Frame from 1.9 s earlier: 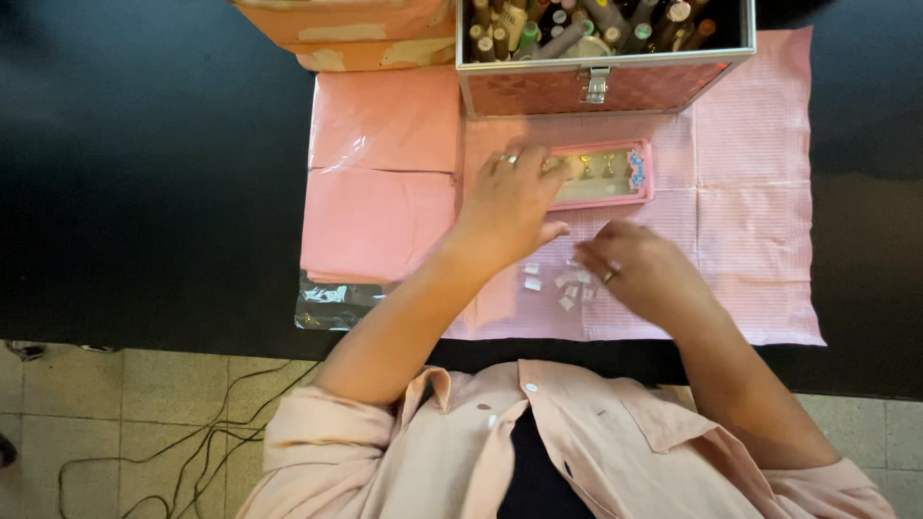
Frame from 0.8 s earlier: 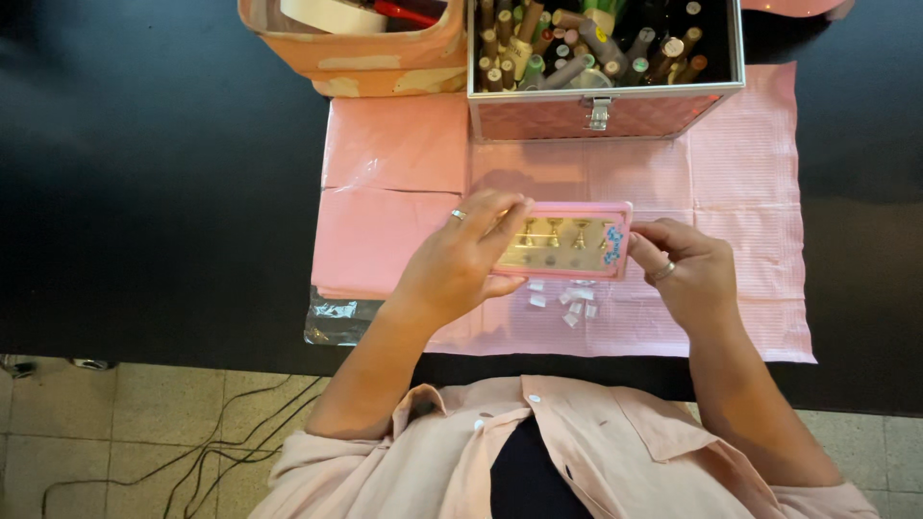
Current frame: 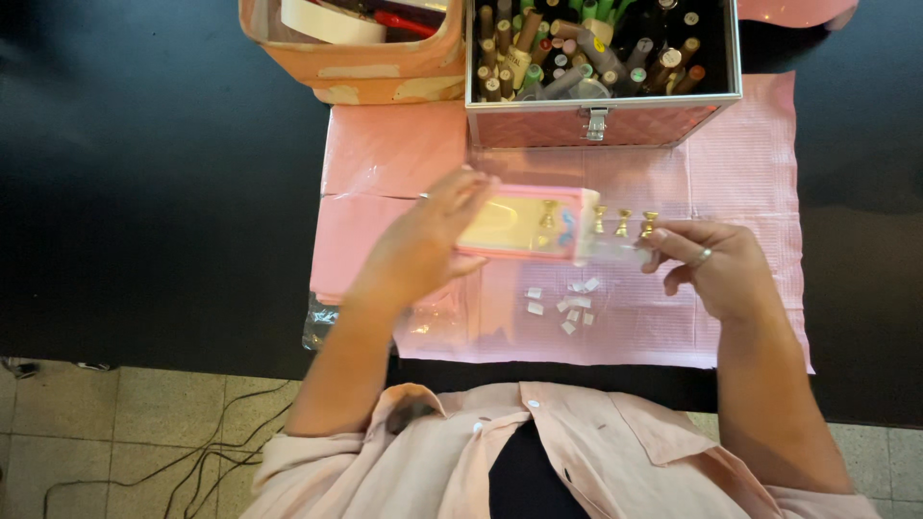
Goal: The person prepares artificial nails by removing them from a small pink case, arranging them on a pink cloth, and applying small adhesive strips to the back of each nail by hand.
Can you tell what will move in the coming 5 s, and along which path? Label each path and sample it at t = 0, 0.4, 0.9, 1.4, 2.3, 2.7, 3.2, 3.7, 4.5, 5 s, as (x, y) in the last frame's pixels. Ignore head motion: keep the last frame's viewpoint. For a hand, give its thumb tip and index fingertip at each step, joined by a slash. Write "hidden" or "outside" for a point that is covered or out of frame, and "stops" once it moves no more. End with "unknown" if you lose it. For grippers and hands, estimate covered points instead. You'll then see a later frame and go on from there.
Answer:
pink window box: (519, 222) (383, 166) (371, 167) stops
clear plastic tray: (600, 232) (580, 229) (560, 259) (559, 248) (513, 270) stops
clear magnetic base strip: (598, 252) (583, 251) (568, 272) (555, 256) (555, 265) (551, 270) (561, 201) (558, 212) stops
gold nail holder: (548, 222) (539, 220) hidden hidden (510, 241) (510, 241) (510, 241) (510, 241) (510, 239) (514, 210)
gold nail holder: (551, 227) (562, 221) (544, 244) (531, 235) stops
gold nail holder: (600, 221) (587, 225) (567, 246) (553, 233) (550, 244) stops
gold nail holder: (623, 223) (609, 228) (587, 249) (576, 236) (564, 254) stops
gold nail holder: (649, 225) (629, 230) (604, 255) (598, 243) (579, 261) stops
left hand: (485, 262)/(495, 180) (372, 205)/(360, 133) (542, 259)/(544, 245) (530, 245)/(529, 232) (511, 270)/(507, 261) (511, 275)/(507, 264) (516, 198)/(518, 192) (519, 216)/(517, 211) (509, 254)/(506, 249) (511, 225)/(509, 224)
right hand: (657, 236)/(645, 232) (641, 239)/(630, 237) (624, 257)/(619, 249) (603, 242)/(611, 229) (600, 271)/(601, 262) (599, 273)/(595, 267) (611, 200)/(610, 192) (604, 222)/(600, 207) (535, 259)/(532, 253) (538, 256)/(535, 241)

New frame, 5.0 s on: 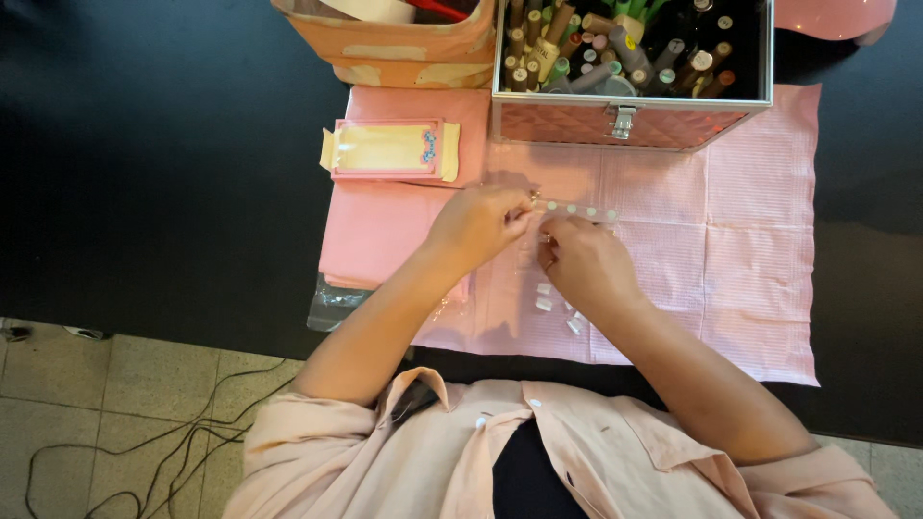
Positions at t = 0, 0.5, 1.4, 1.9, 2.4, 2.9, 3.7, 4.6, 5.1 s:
gold nail holder: (547, 238) (546, 238) (551, 192) (557, 201) stops
gold nail holder: (566, 237) (566, 237) (566, 237) (566, 237) (565, 239) (597, 217) (580, 204) stops
left hand: (527, 215)/(525, 215) (536, 212)/(538, 201) (535, 210)/(533, 197) (539, 211)/(540, 196) (527, 209)/(535, 188) (519, 275)/(523, 236) (532, 210)/(526, 199) (527, 218)/(521, 197) (586, 262)/(589, 250)
right hand: (550, 249)/(548, 235) (556, 254)/(545, 231) (570, 204)/(558, 178) (557, 217)/(556, 204) (570, 252)/(570, 242) (601, 231)/(602, 219) (579, 215)/(572, 199) (586, 275)/(593, 267) (586, 275)/(590, 268)

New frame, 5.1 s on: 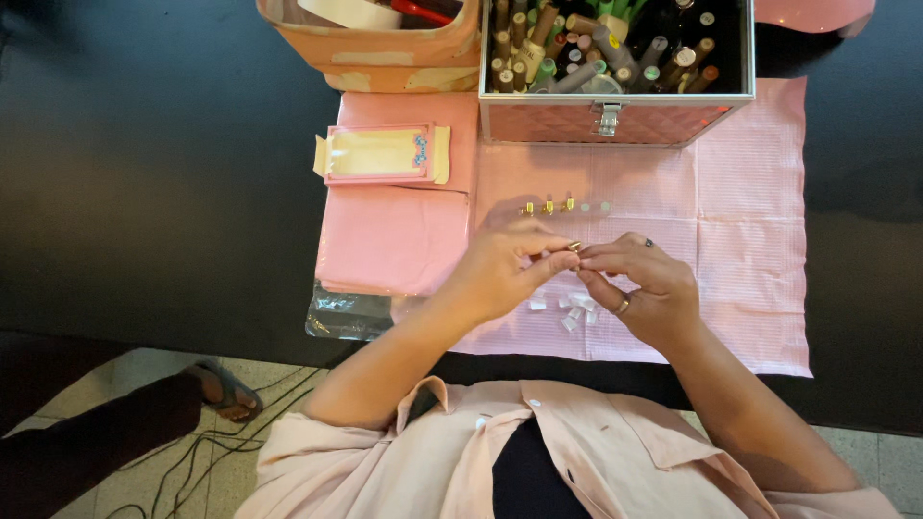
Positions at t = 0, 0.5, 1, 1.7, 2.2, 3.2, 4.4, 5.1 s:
clear plastic tray: (562, 280) (562, 280) (562, 280) (562, 280) (562, 280) (562, 280) (562, 260) (350, 159)
gold nail holder: (574, 248) (591, 263) (589, 202) stops
gold nail holder: (598, 260) (598, 260) (598, 260) (598, 260) (600, 254) (613, 208) (597, 209) (597, 209)
left hand: (574, 260)/(577, 249) (582, 266)/(579, 256) (518, 215)/(514, 208) (511, 220)/(513, 192) (546, 251)/(543, 249) (504, 213)/(498, 198) (510, 289)/(519, 239) (341, 196)/(323, 139)
right hand: (575, 274)/(578, 266) (579, 273)/(587, 259) (591, 214)/(596, 202) (611, 255)/(616, 237) (607, 260)/(610, 258) (614, 215)/(617, 203) (613, 293)/(614, 258) (427, 188)/(426, 145)

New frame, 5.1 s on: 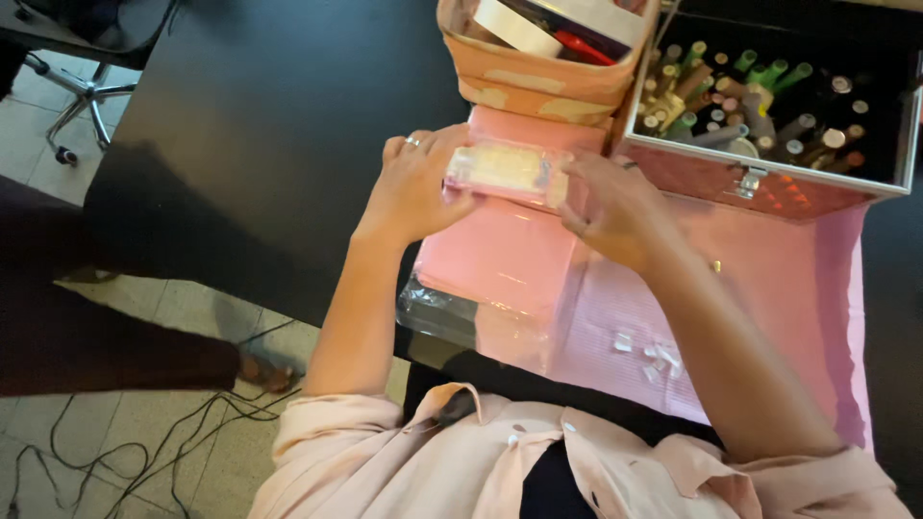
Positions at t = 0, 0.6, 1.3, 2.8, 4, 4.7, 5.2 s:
pink window box: (508, 174) (505, 166) (527, 139) stops
clear plastic tray: (508, 169) (503, 159) (527, 136) stops
small adhesive tab: hidden hidden hidden (690, 358) (701, 346) (720, 367) (720, 365)
left hand: (470, 199)/(471, 144) (469, 188)/(468, 144) (507, 195)/(508, 161) (642, 340)/(636, 335) (703, 350)/(703, 346) (727, 366)/(725, 363) (722, 370)/(732, 363)
right hand: (557, 209)/(565, 170) (547, 195)/(556, 149) (631, 235)/(639, 209) (701, 360)/(700, 347) (689, 359)/(692, 343) (709, 375)/(705, 353) (702, 375)/(700, 354)

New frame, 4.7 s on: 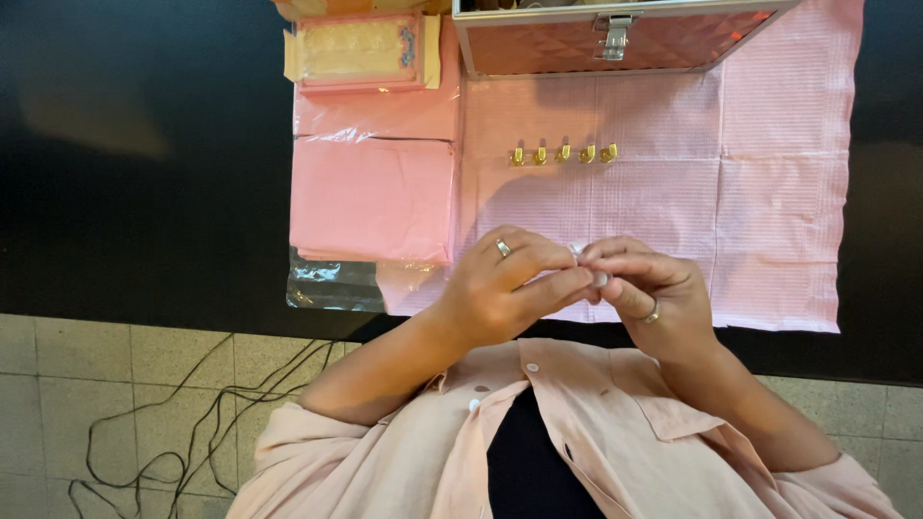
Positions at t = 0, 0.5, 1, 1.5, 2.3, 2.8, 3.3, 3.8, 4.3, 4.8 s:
left hand: (591, 283)/(590, 279) (575, 294)/(593, 279) (574, 293)/(591, 281) (582, 291)/(589, 287) (582, 296)/(590, 291) (596, 295)/(598, 287) (585, 286)/(594, 282) stops
right hand: (600, 284)/(593, 261) (595, 286)/(589, 263) (589, 287)/(583, 267) (592, 289)/(588, 271) (597, 290)/(588, 269) (609, 278)/(594, 263) (607, 276)/(595, 262) (597, 274)/(590, 258) (603, 269)/(596, 259) (605, 263)/(589, 256)

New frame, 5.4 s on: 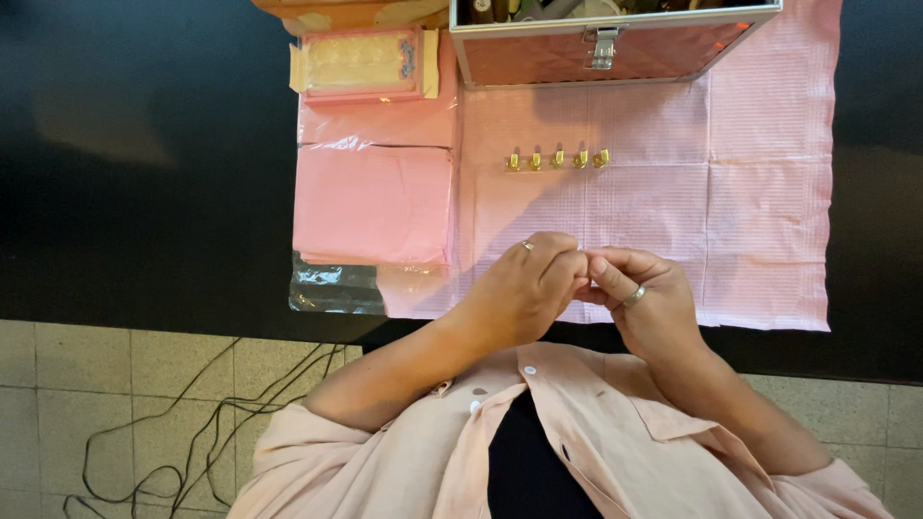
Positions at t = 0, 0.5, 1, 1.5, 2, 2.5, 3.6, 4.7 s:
small adhesive tab: (591, 274) (596, 260) (583, 250) (570, 246) (525, 165) (514, 161) (509, 158) (504, 152)
left hand: (580, 277)/(576, 268) (524, 250)/(518, 241) (576, 268)/(573, 259) (559, 252)/(564, 248) (500, 177)/(494, 154) (505, 164)/(502, 161) (505, 158)/(498, 162) (503, 155)/(498, 160)
right hand: (592, 259)/(583, 254) (608, 248)/(592, 247) (594, 251)/(596, 233) (572, 261)/(579, 234) (525, 175)/(528, 148) (514, 170)/(517, 150) (506, 166)/(508, 146) (508, 160)/(500, 162)

